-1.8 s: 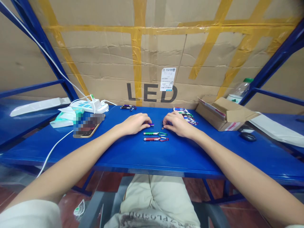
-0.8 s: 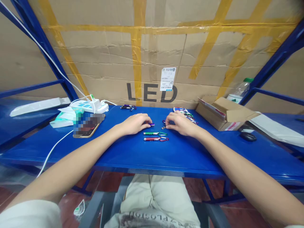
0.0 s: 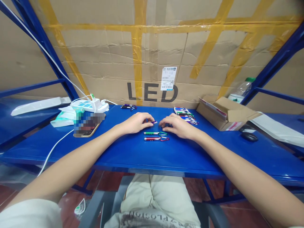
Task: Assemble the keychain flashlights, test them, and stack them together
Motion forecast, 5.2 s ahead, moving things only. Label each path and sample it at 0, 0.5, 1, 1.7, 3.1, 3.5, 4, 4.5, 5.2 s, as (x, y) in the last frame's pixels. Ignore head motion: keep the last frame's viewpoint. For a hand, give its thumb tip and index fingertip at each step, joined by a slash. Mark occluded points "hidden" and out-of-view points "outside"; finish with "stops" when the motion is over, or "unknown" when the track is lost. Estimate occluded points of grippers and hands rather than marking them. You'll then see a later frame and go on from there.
right hand: (162, 128)/(159, 128) (164, 125)/(162, 122) (160, 122)/(161, 116) (161, 121)/(160, 117) (163, 124)/(160, 127) (161, 127)/(157, 128) (162, 128)/(163, 129) (162, 127)/(163, 129) (163, 124)/(163, 128)

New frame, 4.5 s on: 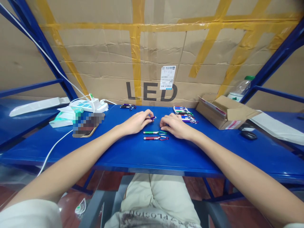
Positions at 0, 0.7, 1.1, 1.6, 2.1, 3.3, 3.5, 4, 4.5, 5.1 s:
purple flashlight body: (153, 118) (153, 119) (154, 119) (154, 120) (156, 120) (156, 120) (156, 120) (155, 120) (155, 121) (158, 123)
silver button battery: hidden hidden hidden (165, 125) (162, 120) (158, 120) (158, 120) hidden hidden hidden
silver button battery: hidden hidden hidden hidden hidden (166, 128) (166, 128) (167, 129) (167, 129) (162, 120)
left hand: (152, 120)/(153, 118) (153, 121)/(153, 119) (153, 121)/(154, 120) (153, 122)/(154, 121) (156, 124)/(157, 121) (157, 122)/(157, 120) (156, 121)/(158, 120) (158, 124)/(155, 119) (157, 125)/(155, 121) (161, 128)/(159, 124)
right hand: (161, 127)/(162, 128) (162, 123)/(163, 127) (163, 127)/(161, 126) (164, 127)/(161, 126) (163, 122)/(162, 117) (163, 119)/(160, 115) (165, 119)/(163, 116) (167, 129)/(164, 128) (166, 130)/(164, 127) (164, 121)/(161, 112)

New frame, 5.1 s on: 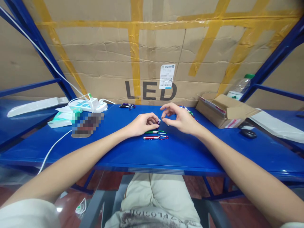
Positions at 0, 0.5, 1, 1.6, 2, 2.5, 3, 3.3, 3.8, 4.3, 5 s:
silver button battery: (168, 125) (168, 125) (168, 125) (168, 125) (167, 125) (160, 120) (158, 120) hidden hidden hidden hidden
right hand: (163, 120)/(161, 111) (160, 122)/(157, 111) (164, 119)/(160, 111) (170, 125)/(164, 123) (168, 124)/(163, 122) (162, 120)/(158, 114) (160, 120)/(158, 116) (160, 121)/(157, 117) (163, 120)/(156, 118) (166, 119)/(154, 117) (172, 119)/(168, 119)

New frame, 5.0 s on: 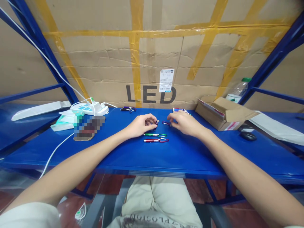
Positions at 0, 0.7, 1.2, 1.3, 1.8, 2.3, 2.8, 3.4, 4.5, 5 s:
purple flashlight cap with clip: (166, 123) (166, 123) (161, 123) (161, 123) (161, 123) (160, 124) (160, 124) (160, 124) (160, 124) (159, 121)
right hand: (172, 121)/(168, 122) (171, 125)/(172, 127) (163, 122)/(163, 123) (163, 122)/(164, 123) (164, 122)/(164, 124) (162, 123)/(163, 125) (160, 125)/(162, 127) (159, 125)/(163, 126) (161, 124)/(163, 126) (161, 121)/(162, 123)

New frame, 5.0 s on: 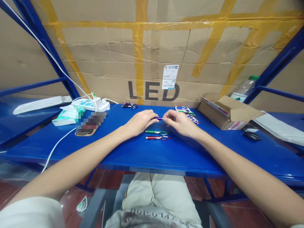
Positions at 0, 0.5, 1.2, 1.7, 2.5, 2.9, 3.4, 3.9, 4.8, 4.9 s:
right hand: (163, 119)/(165, 121) (164, 119)/(165, 121) (164, 123)/(169, 125) (162, 120)/(164, 122) (165, 118)/(162, 121) (164, 120)/(163, 123) (165, 121)/(163, 123) (162, 121)/(165, 124) (163, 119)/(166, 123) (163, 119)/(166, 122)

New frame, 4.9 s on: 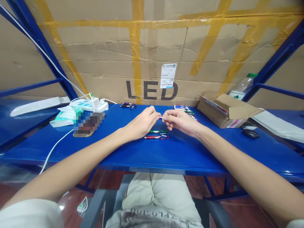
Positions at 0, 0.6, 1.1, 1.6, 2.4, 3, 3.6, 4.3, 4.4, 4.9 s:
purple flashlight cap with clip: (162, 117) (162, 120) (163, 121) (166, 120) (167, 120) (166, 122) (165, 124) stops
left hand: (160, 118)/(162, 119) (159, 121)/(157, 121) (160, 122)/(157, 121) (157, 119)/(155, 118) (157, 120)/(156, 119) (157, 118)/(155, 117) (157, 118)/(155, 117) stops
right hand: (161, 118)/(165, 121) (160, 121)/(164, 124) (160, 121)/(164, 124) (170, 116)/(168, 117) (169, 120)/(170, 123) (168, 121)/(169, 123) (167, 122)/(169, 123) (166, 124)/(169, 126) (167, 124)/(167, 125) (169, 124)/(166, 126)

